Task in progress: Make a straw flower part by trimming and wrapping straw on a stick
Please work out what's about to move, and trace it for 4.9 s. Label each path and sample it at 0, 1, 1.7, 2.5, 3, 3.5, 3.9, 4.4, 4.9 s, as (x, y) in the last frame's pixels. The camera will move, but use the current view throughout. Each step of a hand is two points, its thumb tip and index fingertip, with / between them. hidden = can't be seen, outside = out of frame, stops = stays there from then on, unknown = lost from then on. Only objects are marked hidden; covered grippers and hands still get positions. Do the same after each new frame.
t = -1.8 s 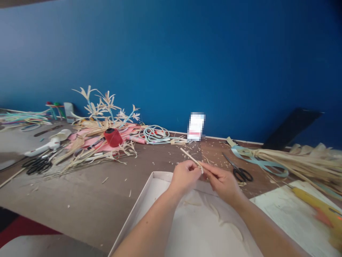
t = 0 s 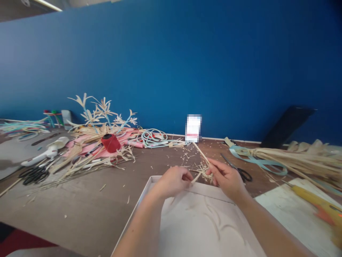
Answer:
thin wooden stick: (204, 156) (200, 159) (202, 157) (191, 163) (212, 149) (194, 165) (191, 163) (199, 158) (190, 163)
short straw strip: (197, 177) (201, 166) (202, 163) (195, 170) (197, 162) (200, 162) (197, 172) (197, 162) (197, 173)
left hand: (191, 185)/(192, 183) (195, 170)/(198, 169) (196, 170)/(198, 169) (194, 170)/(195, 175) stops
right hand: (210, 165)/(206, 159) (205, 167)/(202, 165) (207, 165)/(204, 162) (201, 173)/(194, 166) (214, 162)/(212, 151) (201, 173)/(195, 165) (205, 173)/(197, 164) (206, 167)/(201, 158) (201, 172)/(195, 165)

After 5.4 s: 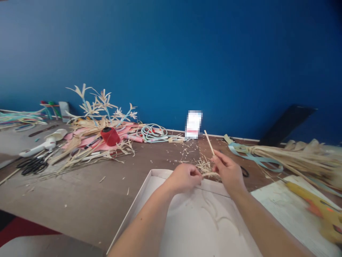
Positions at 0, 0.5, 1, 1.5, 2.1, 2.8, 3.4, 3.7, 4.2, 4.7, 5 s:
thin wooden stick: (211, 146) (205, 152) (203, 152) (207, 149) (210, 151) (209, 154) (209, 155) (209, 154) (204, 157) (199, 153) (192, 157)
short straw strip: (208, 174) (206, 197) (206, 197) hidden hidden hidden hidden hidden hidden hidden hidden
short straw strip: hidden hidden hidden (200, 172) (197, 162) (198, 164) (198, 165) (199, 164) (198, 165) (193, 152) (196, 164)
left hand: (199, 178)/(201, 181) (191, 194)/(194, 195) (188, 195)/(192, 197) (199, 175)/(199, 175) (199, 163)/(195, 165) (196, 166)/(194, 155) (192, 164)/(194, 166) (192, 165)/(195, 161) (191, 165)/(194, 165) (191, 158)/(192, 158) (195, 163)/(198, 165)
right hand: (213, 157)/(213, 151) (209, 158)/(207, 155) (208, 160)/(205, 156) (210, 160)/(206, 155) (203, 166)/(202, 164) (204, 166)/(204, 166) (205, 166)/(204, 166) (206, 166)/(205, 166) (204, 167)/(202, 167) (206, 161)/(199, 158) (200, 167)/(195, 159)

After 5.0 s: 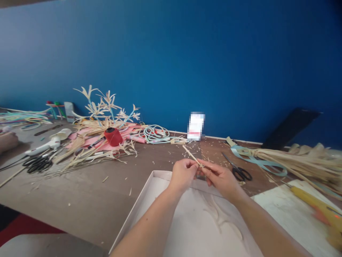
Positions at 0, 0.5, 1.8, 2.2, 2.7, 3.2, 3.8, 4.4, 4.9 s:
thin wooden stick: (194, 158) (210, 152) (214, 149) (221, 153) (215, 154) (213, 155) (211, 155) (195, 161) (198, 158)
short straw strip: (199, 166) (205, 160) (200, 160) (207, 167) (205, 168) (202, 164) (201, 165) (198, 165) (201, 166)
left hand: (198, 165)/(200, 167) (197, 167)/(198, 169) (198, 166)/(199, 168) (205, 171)/(205, 174) (206, 168)/(205, 167) (204, 166)/(202, 167) (202, 166)/(201, 167) (199, 166)/(196, 158) (200, 168)/(200, 170)
right hand: (203, 169)/(197, 160) (216, 161)/(213, 152) (215, 159)/(214, 150) (211, 161)/(212, 151) (207, 164)/(207, 155) (206, 166)/(204, 159) (206, 165)/(202, 160) stops

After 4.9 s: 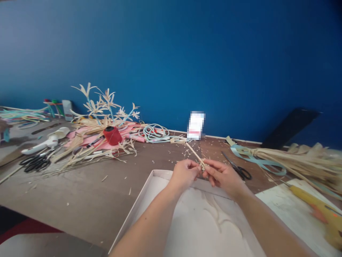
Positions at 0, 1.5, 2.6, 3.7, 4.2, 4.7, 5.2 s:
thin wooden stick: (198, 158) (206, 153) (195, 161) (193, 160) (201, 157) (200, 154) (196, 161)
short straw strip: hidden hidden (197, 168) (201, 169) (198, 156) (202, 163) (204, 161)
left hand: (200, 167)/(200, 169) (184, 180)/(186, 182) (201, 167)/(196, 156) (196, 169)/(198, 173) (195, 165)/(198, 166) (198, 168)/(201, 171) (198, 166)/(199, 170)
right hand: (205, 166)/(200, 161) (211, 160)/(208, 156) (204, 169)/(197, 163) (204, 168)/(199, 162) (209, 165)/(203, 154) (209, 163)/(205, 157) (203, 169)/(197, 162)

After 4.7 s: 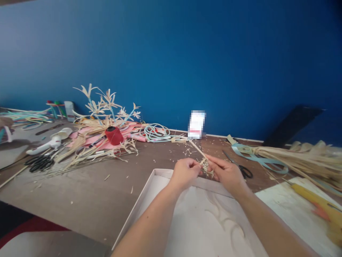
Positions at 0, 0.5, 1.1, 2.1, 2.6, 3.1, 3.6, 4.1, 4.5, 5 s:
thin wooden stick: (201, 153) (197, 159) (215, 151) (218, 155) (216, 150) stops
left hand: (199, 167)/(202, 170) (199, 164)/(201, 169) (198, 169)/(200, 175) (190, 191)/(193, 193) (195, 182)/(195, 185) (192, 173)/(194, 175) (231, 200)/(230, 195) (202, 181)/(204, 185) (190, 170)/(192, 173) (186, 176)/(188, 179)
right hand: (210, 162)/(206, 155) (204, 168)/(199, 161) (224, 161)/(219, 151) (230, 159)/(225, 151) (222, 154)/(216, 149) (227, 150)/(225, 146) (227, 152)/(224, 148) stops

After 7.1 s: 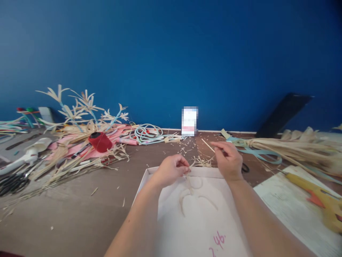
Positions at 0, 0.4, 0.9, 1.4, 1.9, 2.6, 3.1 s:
short straw strip: (191, 166) (192, 158) (194, 160) (191, 159) (191, 161) (190, 161) hidden
left hand: (188, 169)/(188, 168) (189, 162)/(189, 161) (189, 163)/(189, 162) (183, 156)/(187, 155) (191, 162)/(191, 162) (187, 163)/(189, 165) (182, 176)/(183, 178)
right hand: (218, 148)/(212, 144) (201, 153)/(198, 142) (202, 152)/(199, 143) (200, 153)/(198, 145) (194, 158)/(192, 147) (195, 157)/(192, 147) (198, 156)/(193, 148)

